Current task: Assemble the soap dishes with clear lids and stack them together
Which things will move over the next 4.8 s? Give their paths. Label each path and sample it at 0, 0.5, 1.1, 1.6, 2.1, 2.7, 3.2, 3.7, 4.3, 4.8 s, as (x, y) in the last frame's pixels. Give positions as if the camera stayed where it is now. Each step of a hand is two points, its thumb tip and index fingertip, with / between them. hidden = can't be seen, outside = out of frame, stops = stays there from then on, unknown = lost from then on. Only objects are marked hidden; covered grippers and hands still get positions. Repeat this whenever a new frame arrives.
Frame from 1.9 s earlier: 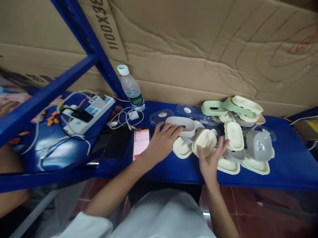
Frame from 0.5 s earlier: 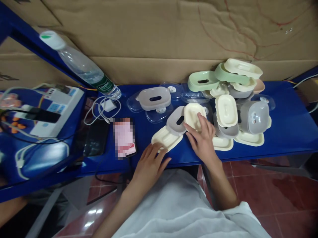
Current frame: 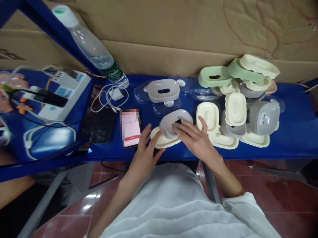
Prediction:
gray slotted soap dish insert: (163, 91) (163, 91) (163, 91) (163, 91) (163, 91) (163, 91) (154, 81) (168, 99) (172, 107) (174, 110)
gray slotted soap dish insert: (175, 124) (163, 134) (165, 133) (167, 132) (167, 132) (168, 132) (171, 134) (141, 82) (147, 81) (144, 81)
clear lid with sticker: (167, 106) (167, 106) (168, 104) (165, 125) (167, 131) (169, 130) (172, 131) (140, 78) (147, 78) (144, 78)
clear lid with sticker: (143, 92) (143, 92) (143, 92) (143, 92) (143, 92) (143, 92) (143, 92) (145, 109) (155, 122) (168, 130)
left hand: (162, 147)/(162, 132) (161, 148)/(163, 136) (167, 116)/(169, 104) (160, 139)/(160, 128) (167, 148)/(165, 132) (170, 145)/(170, 125) (166, 146)/(169, 127) (142, 96)/(126, 68) (145, 93)/(148, 76) (166, 138)/(167, 123)
right hand: (182, 136)/(172, 131) (175, 146)/(166, 141) (175, 147)/(170, 138) (178, 144)/(185, 128) (178, 143)/(176, 130) (178, 144)/(176, 130) (161, 100)/(150, 76) (157, 117)/(149, 105) (169, 132)/(161, 118) (181, 124)/(175, 117)

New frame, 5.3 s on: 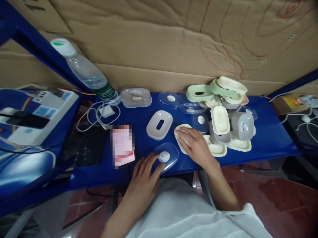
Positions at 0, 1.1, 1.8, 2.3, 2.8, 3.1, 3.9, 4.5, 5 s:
gray slotted soap dish insert: (160, 125) (169, 119) (178, 142) (168, 143) (169, 144) (168, 142) (151, 124) (150, 117) (165, 99)
cream soap dish base: (184, 138) (177, 144) (177, 144) hidden hidden hidden hidden hidden hidden
clear lid with sticker: (163, 157) (143, 155) (154, 147) (165, 140) (169, 141) (168, 140) (151, 122) (150, 115) (165, 97)
clear lid with sticker: (170, 99) (170, 99) (170, 99) (170, 99) (170, 99) (170, 99) (168, 101) (174, 120) (169, 131)
left hand: (155, 174)/(165, 165) (142, 173)/(138, 157) (156, 161)/(154, 146) (165, 156)/(164, 141) (166, 154)/(171, 143) (166, 154)/(169, 142) (147, 136)/(148, 118) (147, 126)/(146, 110) (160, 105)/(163, 91)
right hand: (178, 141)/(174, 132) (171, 132)/(167, 127) (179, 156)/(171, 148) (178, 157)/(166, 153) (180, 154)/(177, 140) (180, 151)/(175, 140) (168, 111)/(164, 102) (174, 123)/(172, 123) (171, 135)/(167, 137)

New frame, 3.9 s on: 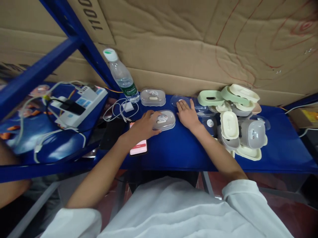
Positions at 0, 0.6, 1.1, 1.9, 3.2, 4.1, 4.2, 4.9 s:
gray slotted soap dish insert: (163, 122) (163, 115) (178, 101) stops
clear lid with sticker: (163, 120) (163, 113) (178, 99) stops
clear lid with sticker: (180, 102) (184, 119) (179, 128) (171, 124) (169, 124) (169, 124) (169, 125) (177, 144)
cream soap dish base: (229, 151) (229, 151) (229, 151) (226, 155) (179, 149) (176, 149) (176, 149) hidden
gray slotted soap dish insert: (229, 141) (229, 141) (229, 141) (229, 141) (180, 148) (176, 148) (174, 150) (176, 148)
left hand: (159, 131)/(161, 116) (160, 122)/(161, 109) (173, 106)/(177, 93) (176, 144)/(179, 133) (172, 162)/(170, 143) (163, 145)/(166, 133) (163, 137)/(166, 125) (173, 159)/(175, 141)
right hand: (179, 112)/(177, 103) (185, 123)/(183, 123) (180, 133)/(177, 134) (225, 160)/(221, 154) (180, 162)/(177, 148) (183, 160)/(177, 152) (183, 161)/(177, 152) (184, 158)/(184, 140)

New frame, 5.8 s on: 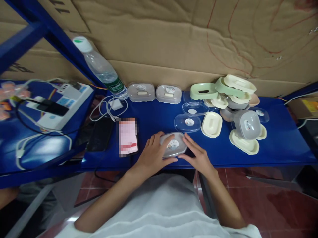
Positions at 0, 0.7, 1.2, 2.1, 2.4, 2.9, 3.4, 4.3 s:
clear lid with sticker: (173, 143) (147, 94) (143, 83) (139, 82) stops
gray slotted soap dish insert: (173, 146) (148, 98) (144, 87) (139, 87) stops
clear lid with sticker: (187, 122) (187, 122) (187, 122) (171, 131) (170, 136) (161, 127) (159, 125) (159, 125)
cream soap dish base: (212, 124) (212, 124) (212, 124) (211, 122) (213, 131) (188, 137) (180, 142) (176, 142)
gray slotted soap dish insert: (247, 124) (247, 124) (247, 124) (247, 124) (247, 124) (247, 124) (234, 120) (177, 141)
clear lid with sticker: (250, 124) (250, 124) (250, 124) (250, 124) (250, 124) (250, 124) (241, 124) (224, 128)
left hand: (174, 158)/(174, 137) (148, 108)/(145, 87) (142, 94)/(140, 76) (166, 144)/(172, 132) (165, 145)/(168, 135) (168, 142)/(169, 128) (173, 153)/(175, 147) (168, 160)/(171, 151)
right hand: (181, 156)/(184, 137) (181, 152)/(182, 134) (182, 150)/(178, 140) (200, 134)/(205, 120) (199, 150)/(202, 136) (214, 143)/(221, 130) (227, 135)/(230, 126) (183, 154)/(174, 148)

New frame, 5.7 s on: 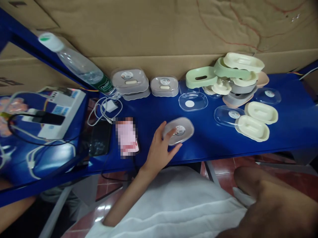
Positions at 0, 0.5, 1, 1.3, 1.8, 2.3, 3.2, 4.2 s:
clear lid with sticker: (179, 130) (177, 132) (169, 137) (169, 137) (155, 101) (166, 74) stops
gray slotted soap dish insert: (178, 132) (177, 134) (168, 138) (169, 139) (155, 104) (167, 79) (164, 80) (164, 80)
clear lid with sticker: (193, 102) (193, 102) (193, 102) (193, 102) (193, 102) (193, 102) (178, 130) (184, 115)
cream soap dish base: (252, 128) (252, 128) (252, 128) (252, 128) (252, 128) (252, 128) (252, 128) (172, 145)
left hand: (179, 144)/(176, 129) (177, 146)/(174, 132) (169, 150)/(166, 134) (170, 150)/(169, 134) (154, 118)/(152, 99) (160, 88)/(161, 70) (171, 139)/(174, 135) (171, 156)/(176, 147)

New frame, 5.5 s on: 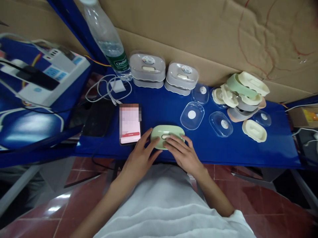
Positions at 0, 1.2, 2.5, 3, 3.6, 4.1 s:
clear lid with sticker: (192, 116) (169, 130) (159, 97) (148, 92) stops
green slotted soap dish insert: (167, 137) (169, 133) (159, 101) (148, 95) stops
left hand: (160, 149)/(161, 138) (163, 144)/(160, 131) (131, 144)/(121, 130) (138, 143)/(134, 132) (168, 145)/(172, 136) (174, 150)/(178, 143)
right hand: (173, 150)/(163, 146) (179, 141)/(177, 126) (164, 111)/(165, 96) (195, 113)/(199, 100) (222, 122)/(226, 112) (222, 104)/(227, 94)

